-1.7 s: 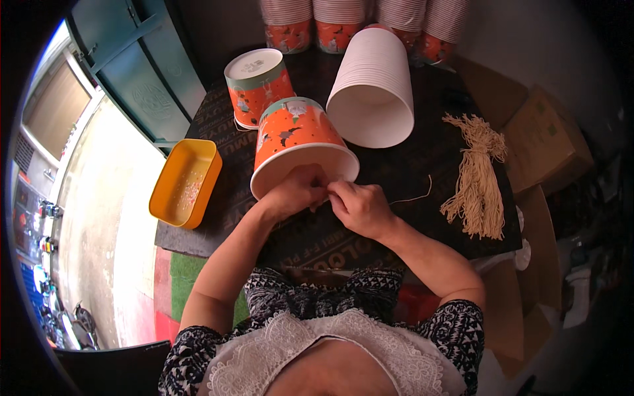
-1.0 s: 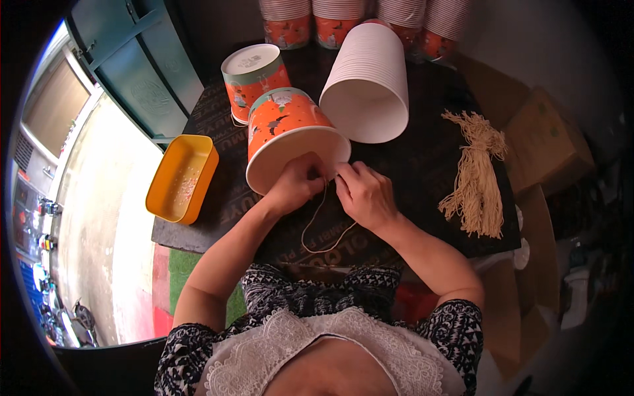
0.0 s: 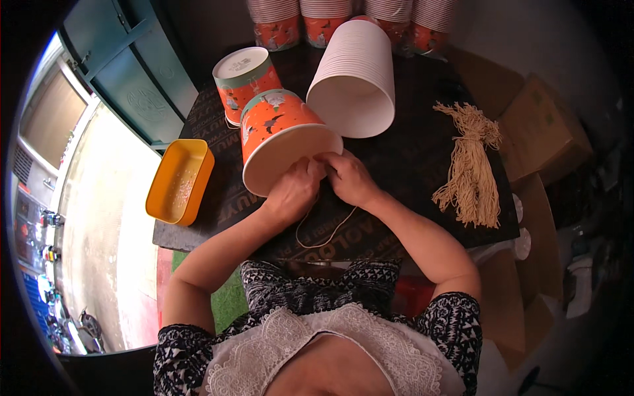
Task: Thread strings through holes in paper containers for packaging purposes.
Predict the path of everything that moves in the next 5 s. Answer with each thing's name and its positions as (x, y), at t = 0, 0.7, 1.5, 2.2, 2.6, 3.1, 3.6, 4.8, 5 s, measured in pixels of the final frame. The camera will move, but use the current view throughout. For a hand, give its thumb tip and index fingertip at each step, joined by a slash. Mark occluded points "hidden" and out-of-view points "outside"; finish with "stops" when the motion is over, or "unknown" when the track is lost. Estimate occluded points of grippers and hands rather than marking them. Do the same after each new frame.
beige twine string: (311, 247) (310, 247) (317, 242) (319, 239) (319, 239) (321, 238) (320, 238) (329, 225) (330, 226)
left hand: (312, 181)/(314, 169) (312, 180)/(309, 174) (308, 169)/(304, 167) (316, 172)/(315, 175) (320, 173)/(316, 174) (317, 168)/(312, 171) (316, 167)/(312, 172) (315, 175)/(317, 171) (317, 176)/(317, 172)
right hand: (329, 166)/(320, 155) (325, 171)/(320, 167) (328, 181)/(324, 175) (333, 178)/(326, 173) (332, 176)/(326, 170) (327, 172)/(326, 164) (321, 179)/(323, 166) (327, 173)/(328, 171) (328, 171)/(327, 168)

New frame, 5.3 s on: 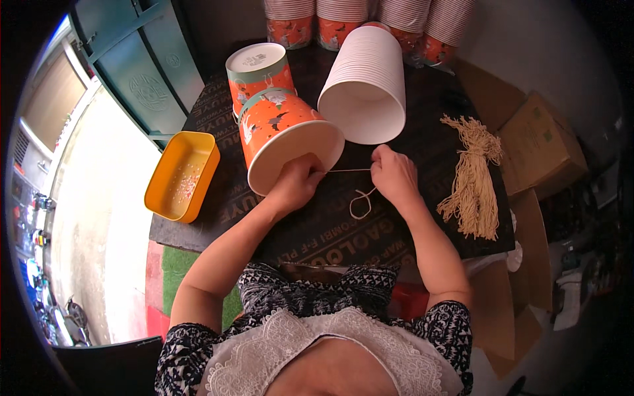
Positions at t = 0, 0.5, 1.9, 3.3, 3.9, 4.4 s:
beige twine string: (363, 194) (383, 177) stops
right hand: (375, 162)/(376, 158) (337, 176)/(341, 162) (335, 175)/(334, 172) (333, 177)/(333, 173) (333, 182)/(336, 181) (333, 183)/(333, 178)

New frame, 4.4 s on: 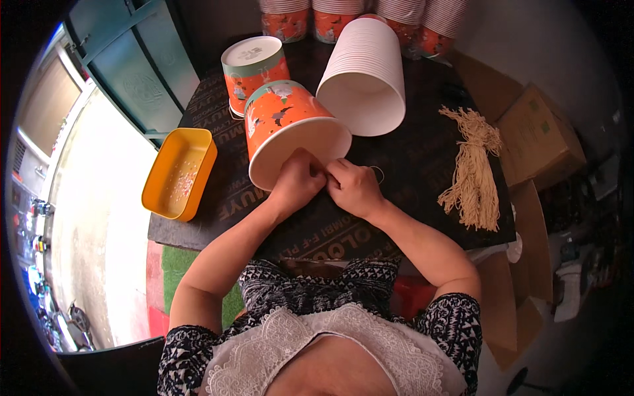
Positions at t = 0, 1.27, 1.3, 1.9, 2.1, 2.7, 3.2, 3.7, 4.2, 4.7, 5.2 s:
orange patterned paper bucket: (293, 130) (289, 128) (289, 128) (284, 128) (284, 127) (288, 130) (282, 160) (280, 158) (282, 158) (298, 150) (298, 150)
beige twine string: (380, 172) (382, 173) (381, 173) (382, 173) (381, 174) (365, 208) (322, 140) (272, 191) (362, 186) (374, 162) (371, 158)
left hand: (320, 174)/(320, 173) (316, 173)/(315, 171) (315, 173)/(315, 172) (311, 171)/(304, 172) (309, 171)/(303, 171) (315, 201)/(305, 200) (308, 232)/(263, 218) (260, 198)/(274, 208) (230, 179)/(255, 197) (309, 232)/(306, 218) (333, 235)/(332, 234)
right hand: (332, 176)/(332, 172) (329, 170)/(332, 168) (329, 169)/(332, 169) (334, 174)/(335, 174) (333, 174)/(335, 174) (341, 148)/(345, 148) (310, 179)/(309, 168) (319, 220)/(308, 199) (398, 201)/(389, 210) (403, 170)/(395, 189) (395, 169)/(388, 185)

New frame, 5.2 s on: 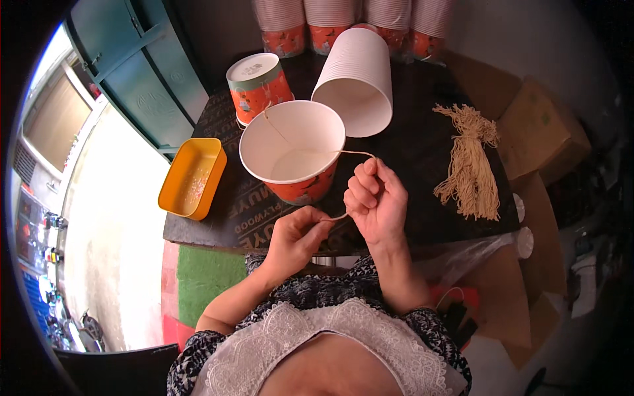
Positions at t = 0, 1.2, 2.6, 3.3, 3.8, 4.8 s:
orange patterned paper bucket: (293, 150) (293, 150) (293, 150) (293, 144) (299, 145) (292, 135)
beige twine string: (359, 152) (344, 163) (333, 147) (337, 145) (329, 170) hidden
left hand: (330, 226)/(329, 225) (319, 210)/(308, 219) (273, 160)/(273, 160) (314, 164)/(314, 164) (316, 186)/(311, 184) (327, 172)/(325, 170)
right hand: (381, 160)/(374, 174) (328, 214)/(333, 212) (326, 177)/(334, 180) (322, 172)/(328, 172) (341, 185)/(345, 178) (333, 175)/(330, 164)

